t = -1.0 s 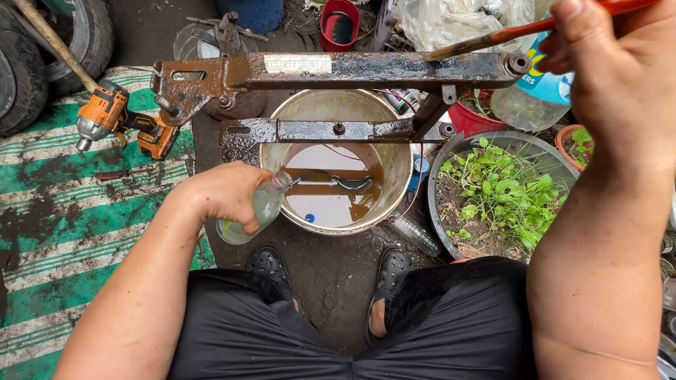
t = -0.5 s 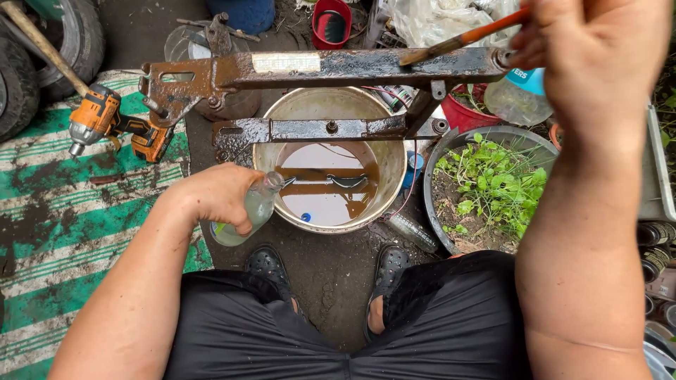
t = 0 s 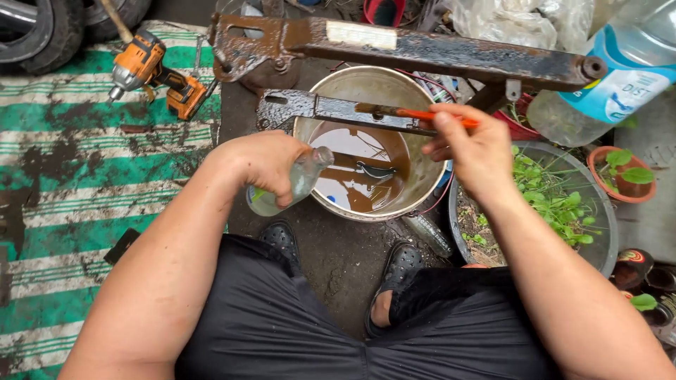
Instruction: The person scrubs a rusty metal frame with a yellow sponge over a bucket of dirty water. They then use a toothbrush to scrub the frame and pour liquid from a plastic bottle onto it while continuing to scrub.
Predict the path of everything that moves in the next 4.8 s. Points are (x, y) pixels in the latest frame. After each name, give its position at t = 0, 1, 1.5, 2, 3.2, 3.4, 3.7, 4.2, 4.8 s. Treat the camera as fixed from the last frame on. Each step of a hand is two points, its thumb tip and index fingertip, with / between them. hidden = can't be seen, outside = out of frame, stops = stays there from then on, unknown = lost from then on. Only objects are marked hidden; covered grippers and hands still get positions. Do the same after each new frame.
orange-handled paintbrush: (416, 115) (399, 111) (393, 119) (409, 115) (483, 123) (484, 126) (476, 133) (417, 207) (439, 195)
left hand: (280, 211)/(299, 178) (279, 212)/(300, 178) (278, 211)/(301, 178) (279, 210)/(301, 177) (282, 202)/(301, 175) (283, 203)/(300, 173) (284, 201)/(301, 173) (288, 199)/(305, 167) (288, 198)/(301, 166)
right hand: (443, 115)/(437, 108) (412, 116)/(406, 108) (407, 120)/(401, 114) (424, 118)/(417, 111) (496, 129)/(498, 122) (497, 130)/(501, 122) (493, 153)/(478, 133) (422, 216)/(416, 217) (441, 206)/(431, 203)

